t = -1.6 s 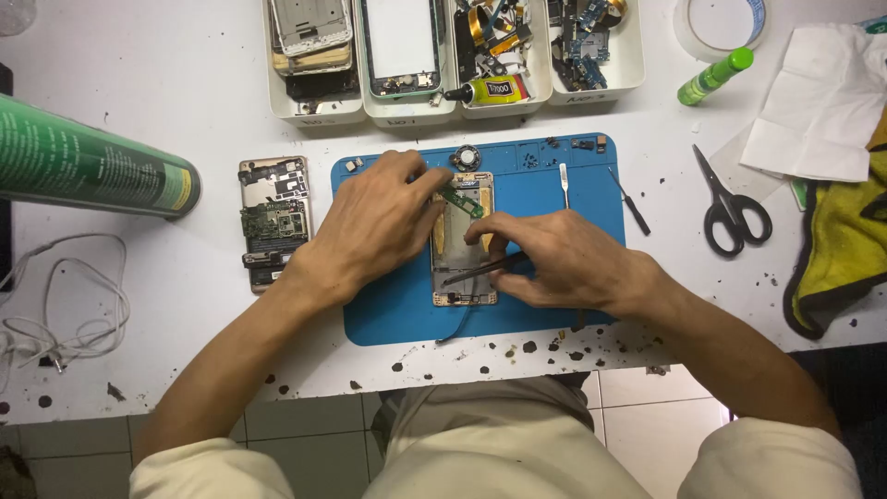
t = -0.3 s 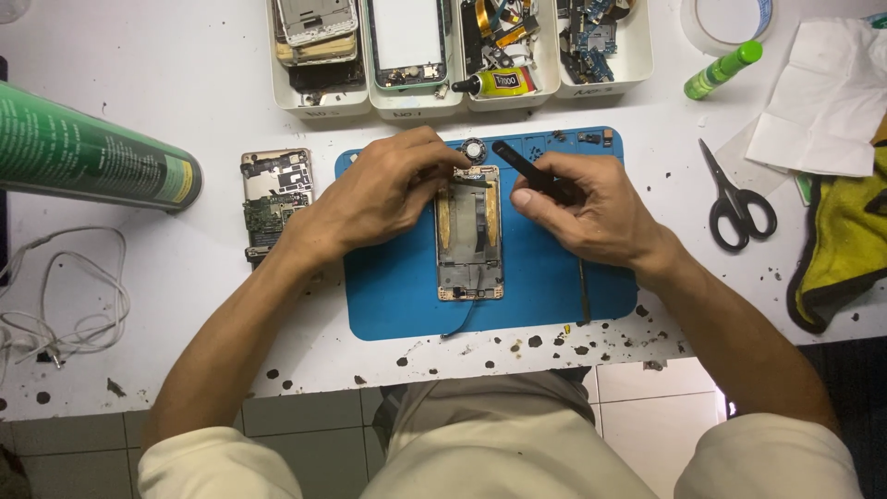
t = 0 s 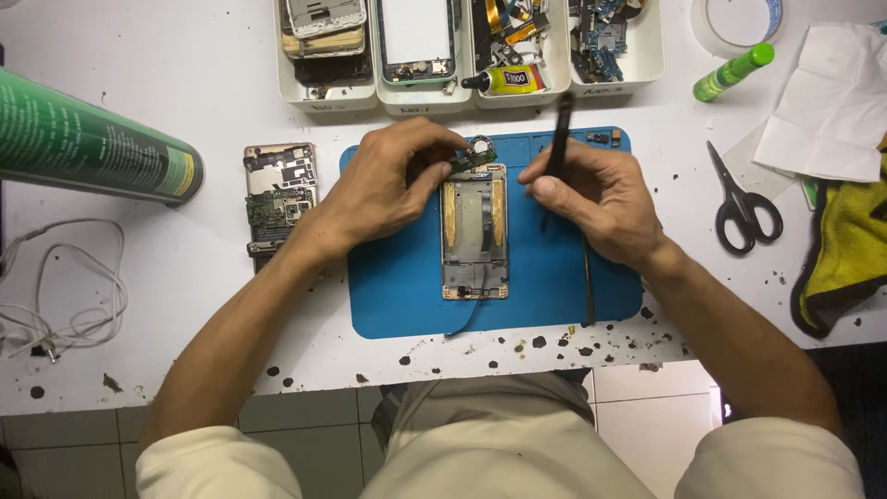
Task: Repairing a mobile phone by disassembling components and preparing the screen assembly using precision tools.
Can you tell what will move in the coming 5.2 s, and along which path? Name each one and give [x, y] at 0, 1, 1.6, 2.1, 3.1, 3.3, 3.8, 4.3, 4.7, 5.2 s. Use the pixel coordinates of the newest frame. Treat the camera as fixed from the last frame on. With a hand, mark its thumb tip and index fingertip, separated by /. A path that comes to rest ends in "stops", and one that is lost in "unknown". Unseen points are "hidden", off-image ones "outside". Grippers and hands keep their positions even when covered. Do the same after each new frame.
small green circuit board with wire: [470, 158] [468, 153] [469, 153] [471, 156] [470, 180] [468, 183] [464, 202] [469, 212] [470, 201] [413, 212]
black tweezers: [556, 155] [518, 169] [518, 165] [519, 165] [523, 174] [523, 177] [529, 183] [542, 184] [557, 168] [505, 168]
left hand: [442, 163]/[466, 143] [442, 161]/[457, 133] [442, 158]/[455, 132] [441, 162]/[455, 139] [418, 213]/[440, 197] [426, 216]/[442, 197] [426, 211]/[442, 198] [406, 201]/[421, 184] [268, 228]/[260, 234] [394, 289]/[338, 222]
right hand: [537, 180]/[521, 176] [499, 178]/[493, 164] [500, 174]/[494, 162] [502, 176]/[494, 164] [505, 175]/[498, 167] [506, 179]/[498, 173] [505, 189]/[500, 181] [520, 192]/[513, 185] [536, 178]/[528, 170] [480, 182]/[474, 171]

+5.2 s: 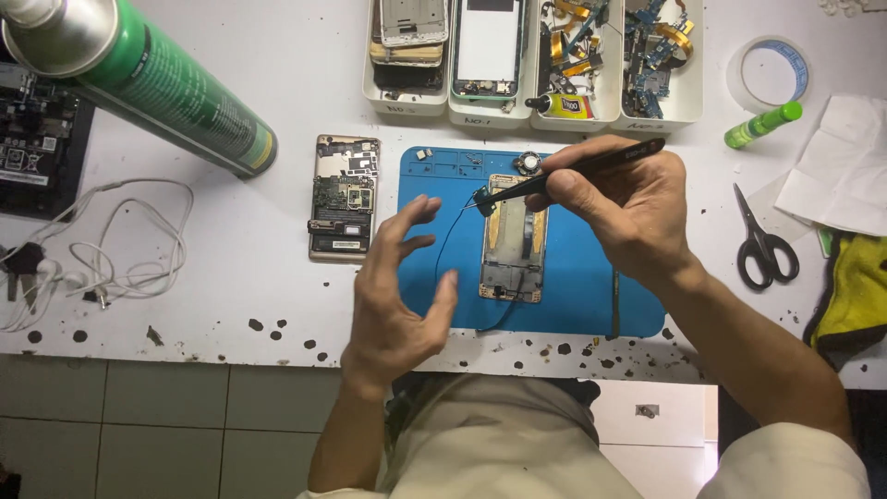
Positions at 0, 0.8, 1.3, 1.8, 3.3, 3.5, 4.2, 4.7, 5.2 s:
small green circuit board with wire: [484, 201] [409, 211] [321, 203] [348, 151] [354, 163] stops
black tweezers: [574, 171] [636, 174] [535, 326] [522, 347] [592, 327] [593, 256] [404, 142] [404, 144] [618, 164]
black flex ribbon cable: [506, 310] [506, 310] [506, 310] [505, 309] [520, 304] [510, 260] [352, 172] stops
left hand: [452, 271]/[420, 200] [409, 236]/[381, 217] [289, 209]/[266, 168] [339, 159]/[332, 142] [331, 155]/[342, 148] [347, 145]/[354, 146] [310, 144]/[310, 124] [307, 150]/[310, 133] [386, 172]/[349, 214]
right hand: [551, 180]/[544, 172] [632, 174]/[600, 174] [536, 328]/[511, 316] [539, 330]/[501, 325] [533, 319]/[521, 312] [525, 279]/[509, 268] [395, 169]/[391, 162] [392, 158]/[393, 155] [575, 183]/[584, 191]

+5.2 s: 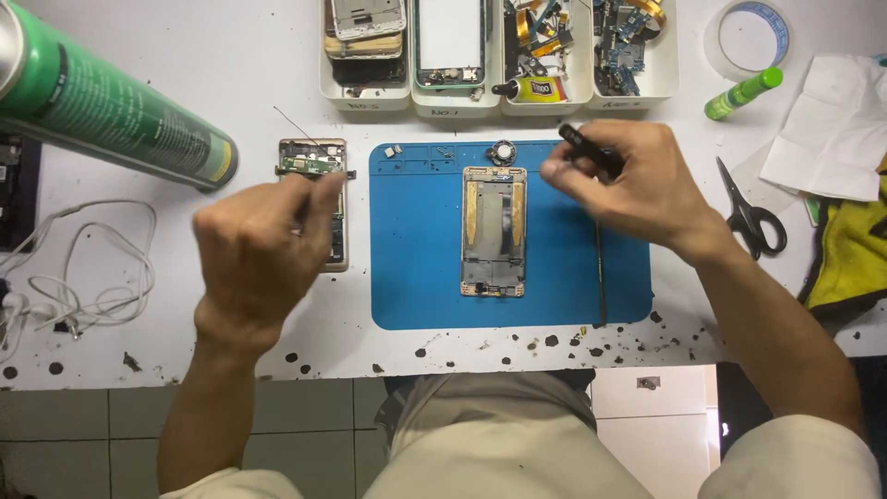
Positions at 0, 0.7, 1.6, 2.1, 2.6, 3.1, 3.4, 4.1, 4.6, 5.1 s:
gold phone screen frame: [493, 231] [489, 231] [498, 233] [484, 221] [483, 217] [479, 198] [464, 190] [513, 257] [495, 238] [466, 192]
black tweezers: [589, 150] [537, 254] [599, 229] [587, 208] [580, 223] [579, 219] [590, 209] [632, 188] [630, 142] [653, 181]
left hand: [343, 178]/[310, 225] [479, 234]/[473, 196] [479, 234]/[461, 150] [467, 219]/[454, 140] [462, 208]/[445, 135] [468, 225]/[428, 123] [454, 213]/[401, 142] [450, 218]/[485, 251] [463, 216]/[522, 211] [423, 177]/[494, 172]
right hand: [546, 173]/[556, 180] [510, 239]/[505, 233] [538, 191]/[538, 179] [534, 209]/[533, 173] [528, 239]/[516, 221] [529, 235]/[515, 206] [534, 223]/[524, 197] [566, 188]/[552, 181] [598, 162]/[566, 143] [635, 196]/[598, 170]

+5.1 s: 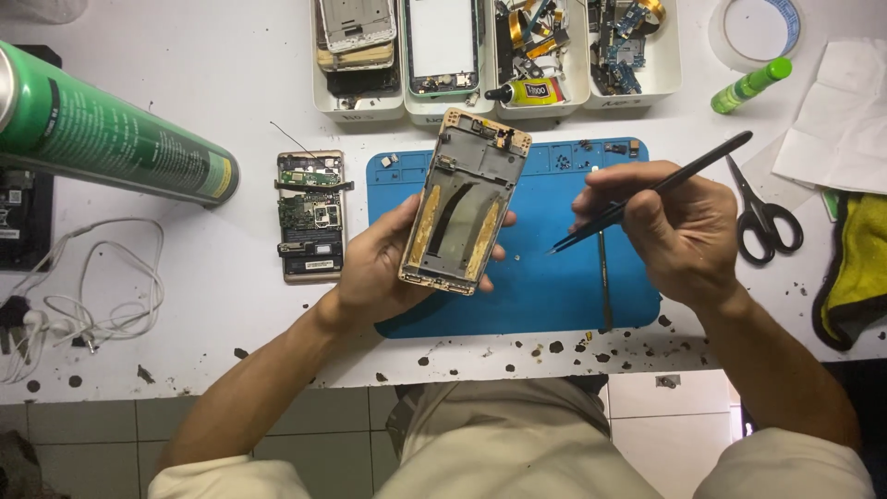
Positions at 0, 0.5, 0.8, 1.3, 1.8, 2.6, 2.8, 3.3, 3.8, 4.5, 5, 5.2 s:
gold phone screen frame: [466, 202] [465, 206] [459, 230] [464, 249] [466, 247] [466, 246] [451, 245] [452, 246] [453, 249] stops
black tweezers: [651, 191] [598, 243] [599, 342] [578, 383] [560, 389] [589, 383] [632, 382] [582, 372] [572, 381] [600, 373] [585, 369] [582, 371]
left hand: [418, 192]/[491, 184] [415, 188]/[501, 186] [410, 223]/[490, 202] [410, 260]/[500, 227] [419, 264]/[505, 227] [421, 259]/[499, 219] [402, 253]/[470, 207] [409, 257]/[468, 208] [410, 261]/[472, 214] [418, 264]/[490, 221] [414, 271]/[483, 225] [417, 272]/[486, 226]
right hand: [633, 207]/[596, 180] [550, 270]/[553, 248] [539, 339]/[555, 329] [538, 369]/[543, 367] [523, 366]/[539, 369] [554, 374]/[561, 365] [590, 380]/[605, 364] [543, 357]/[546, 346] [532, 362]/[530, 352] [564, 359]/[559, 349] [544, 346]/[541, 335] [540, 349]/[536, 334]

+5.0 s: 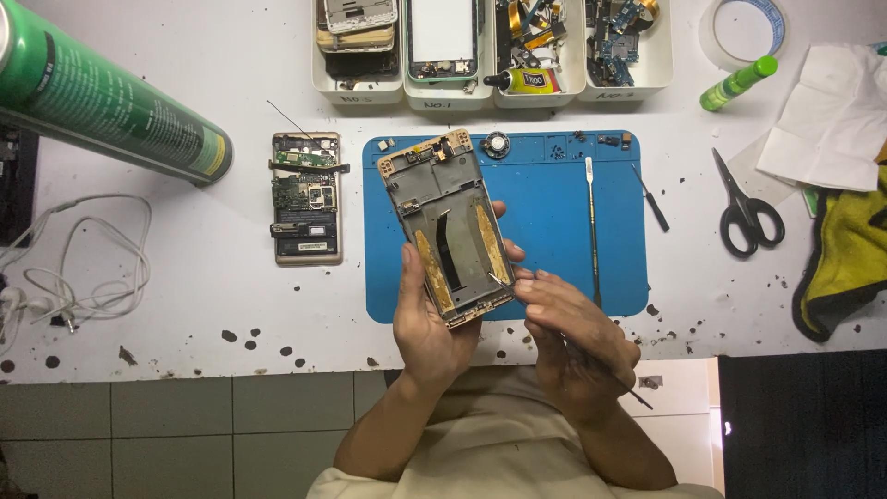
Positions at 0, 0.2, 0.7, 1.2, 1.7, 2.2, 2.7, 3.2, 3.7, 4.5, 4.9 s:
gold phone screen frame: [448, 229] [450, 231] [457, 247] [468, 270] [470, 276] [471, 277] [465, 282] [451, 291] [451, 302] [461, 298] [472, 291]
black tweezers: [574, 344] [571, 346] [621, 316] [605, 267] [578, 265] [558, 275] [553, 284] [531, 323] [530, 337] [533, 343] [542, 321]
left hand: [407, 246]/[476, 203] [409, 247]/[478, 204] [415, 256]/[474, 215] [423, 266]/[490, 234] [430, 271]/[489, 242] [428, 268]/[480, 241] [444, 271]/[441, 224] [388, 266]/[443, 208] [389, 258]/[477, 232] [402, 296]/[486, 232] [440, 328]/[489, 235]
right hand: [534, 321]/[530, 311] [530, 324]/[526, 310] [591, 307]/[584, 295] [567, 258]/[558, 234] [536, 250]/[525, 240] [513, 249]/[503, 239] [507, 255]/[498, 245] [485, 296]/[479, 287] [485, 304]/[483, 290] [498, 315]/[501, 302] [521, 324]/[520, 299]

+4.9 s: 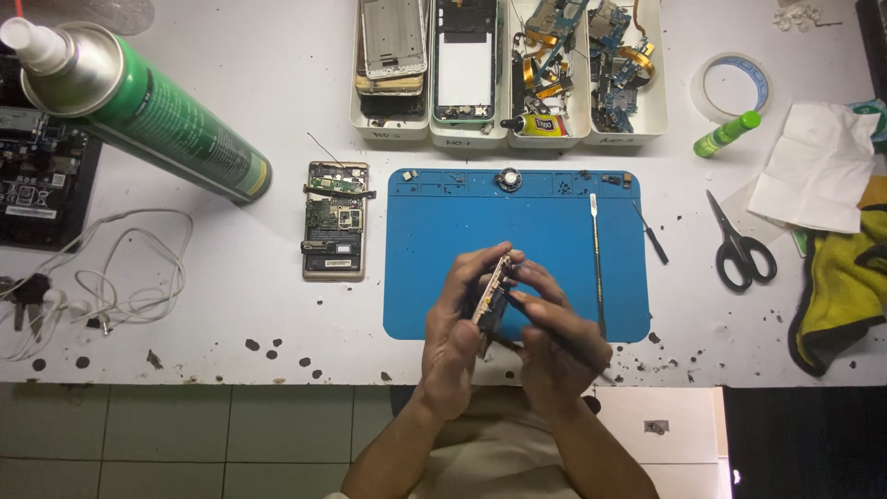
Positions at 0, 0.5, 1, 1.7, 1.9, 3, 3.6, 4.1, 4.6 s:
gold phone screen frame: [492, 298] [497, 287] [497, 292] [501, 289] [505, 294] [521, 309] [493, 309] [476, 319] [473, 319]
black tweezers: [552, 333] [546, 273] [549, 273] [540, 272] [532, 262] [565, 288] [585, 318] [551, 334] [529, 339]
left hand: [465, 326]/[506, 252] [549, 317]/[481, 240] [546, 324]/[482, 245] [539, 338]/[484, 237] [544, 344]/[491, 244] [499, 332]/[531, 257] [419, 274]/[490, 223] [399, 262]/[488, 230] [402, 261]/[491, 230]
right hand: [533, 335]/[532, 312] [549, 263]/[521, 261] [548, 263]/[520, 264] [541, 266]/[516, 251] [536, 259]/[514, 262] [555, 289]/[551, 283] [560, 319]/[565, 302] [509, 315]/[518, 310] [492, 321]/[492, 321]

